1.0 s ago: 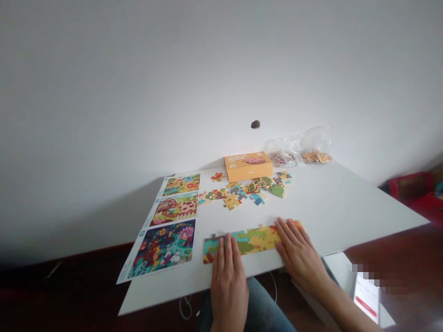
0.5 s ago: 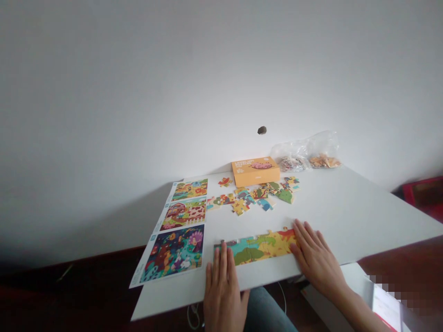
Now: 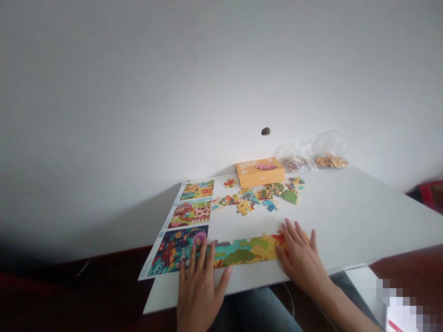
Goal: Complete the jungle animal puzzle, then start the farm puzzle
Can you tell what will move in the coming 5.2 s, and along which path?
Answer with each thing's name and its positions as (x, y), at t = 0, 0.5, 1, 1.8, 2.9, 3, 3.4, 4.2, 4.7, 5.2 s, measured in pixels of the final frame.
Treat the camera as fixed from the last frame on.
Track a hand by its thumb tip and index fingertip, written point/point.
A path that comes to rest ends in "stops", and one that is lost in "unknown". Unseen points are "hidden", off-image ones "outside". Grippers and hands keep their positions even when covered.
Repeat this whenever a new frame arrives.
orange lion puzzle piece: (230, 199) (230, 199) (239, 197) (263, 213) (271, 199) (272, 202) (275, 223) stops
left hand: (223, 267)/(214, 242) (220, 264)/(213, 242) (221, 264)/(213, 242) (258, 246)/(259, 229) (280, 258)/(270, 230) (276, 256)/(269, 231) (274, 255)/(268, 232) unknown
right hand: (281, 244)/(280, 225) (230, 208)/(228, 194) (239, 200)/(237, 197) (267, 218)/(260, 205) (274, 198)/(270, 191) (271, 203)/(268, 192) (272, 221)/(263, 216) (271, 222)/(264, 217) (272, 225)/(264, 219) (274, 230)/(262, 206)

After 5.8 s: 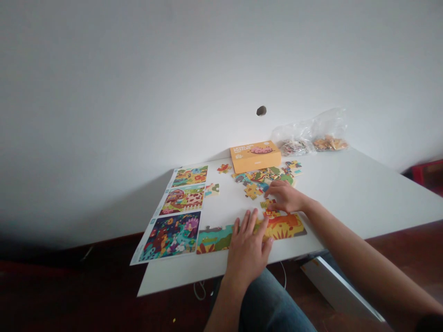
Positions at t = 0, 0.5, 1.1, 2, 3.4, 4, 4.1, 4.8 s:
left hand: (270, 239)/(269, 217) (269, 239)/(270, 218) (269, 240)/(269, 216) (271, 239)/(269, 217) (269, 239)/(270, 217) (270, 239)/(269, 216) (269, 239)/(269, 217) (269, 238)/(261, 212)
right hand: (269, 208)/(266, 198) (267, 207)/(274, 200) (268, 209)/(273, 199) (267, 210)/(272, 201) (268, 212)/(268, 200) (270, 210)/(266, 199) (268, 207)/(268, 198) (273, 200)/(268, 194)

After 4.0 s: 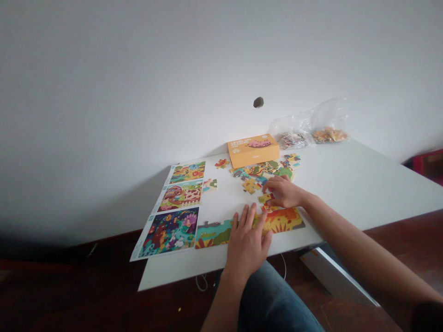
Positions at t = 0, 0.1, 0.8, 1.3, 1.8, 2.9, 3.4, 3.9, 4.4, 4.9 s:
orange lion puzzle piece: (267, 201) (267, 201) (268, 198) (280, 197) (283, 198) (284, 196) (281, 195) (281, 197) (282, 195) (279, 197)
left hand: (268, 232)/(267, 210) (268, 233)/(267, 211) (268, 232)/(259, 206) (268, 232)/(270, 210) (269, 232)/(270, 211) (267, 232)/(269, 211) (279, 252)/(266, 215) (241, 248)/(247, 221) (238, 251)/(247, 220) (250, 256)/(247, 220)
right hand: (268, 204)/(264, 194) (266, 201)/(266, 192) (271, 194)/(267, 188) (283, 192)/(276, 189) (284, 195)/(279, 192) (283, 193)/(274, 184) (277, 224)/(270, 200) (270, 217)/(278, 196) (265, 218)/(269, 199) (265, 195)/(267, 193)

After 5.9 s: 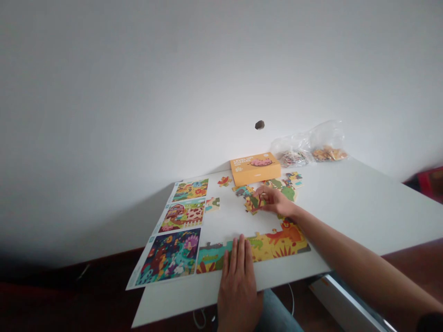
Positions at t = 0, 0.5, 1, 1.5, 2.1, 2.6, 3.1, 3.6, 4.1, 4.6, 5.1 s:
green and brown puzzle piece: (255, 202) (254, 216) (255, 222) (255, 225) (255, 225) (255, 225) (255, 225) (255, 225) (255, 221) (282, 203) (281, 203)
right hand: (262, 210)/(255, 197) (256, 214)/(247, 200) (256, 220)/(247, 215) (256, 226)/(246, 219) (255, 226)/(247, 218) (257, 220)/(259, 219) (257, 220)/(259, 218) (255, 218)/(263, 216) (255, 217)/(253, 211) (280, 196)/(281, 198) (279, 202)/(279, 198)

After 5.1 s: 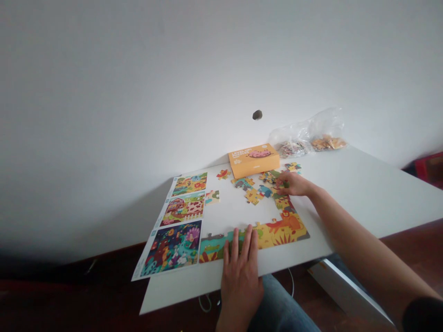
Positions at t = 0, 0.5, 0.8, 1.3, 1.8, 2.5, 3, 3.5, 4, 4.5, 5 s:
blue puzzle piece: (265, 192) (265, 192) (265, 192) (265, 192) (265, 192) (265, 192) (270, 189) (275, 187) (279, 186) (283, 184) (287, 183)
green leafy puzzle piece: (288, 183) (288, 183) (288, 183) (288, 183) (288, 183) (288, 183) (288, 183) (301, 179) (304, 183) stops
right hand: (278, 192)/(278, 189) (277, 192)/(277, 188) (277, 192)/(277, 189) (278, 198)/(273, 183) (272, 190)/(271, 184) (270, 181)/(275, 179) (252, 201)/(257, 199) (274, 183)/(272, 184) (272, 193)/(273, 175) (264, 196)/(258, 187) (257, 202)/(256, 195)

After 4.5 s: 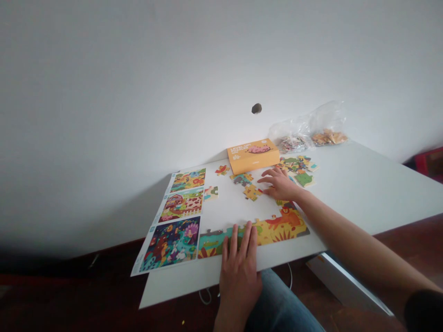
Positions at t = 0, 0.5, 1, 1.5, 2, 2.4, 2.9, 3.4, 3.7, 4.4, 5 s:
teal and cream puzzle piece: (211, 193) (211, 193) (211, 193) (211, 193) (211, 193) (211, 193) (211, 193) (211, 193) (211, 193) (212, 193) (271, 199)
left hand: (251, 264)/(255, 228) (251, 262)/(255, 228) (266, 265)/(256, 229) (253, 234)/(247, 212) (246, 232)/(246, 212) (249, 239)/(240, 218) (243, 242)/(231, 219) (243, 244)/(229, 220) (241, 244)/(227, 220) (213, 198)/(214, 185) (267, 201)/(282, 179)
right hand: (264, 191)/(258, 183) (256, 198)/(255, 191) (257, 193)/(257, 188) (261, 182)/(257, 181) (255, 224)/(262, 198) (262, 232)/(269, 204) (272, 227)/(281, 200) (266, 217)/(274, 196) (274, 219)/(278, 198) (307, 202)/(303, 202) (274, 206)/(273, 202)

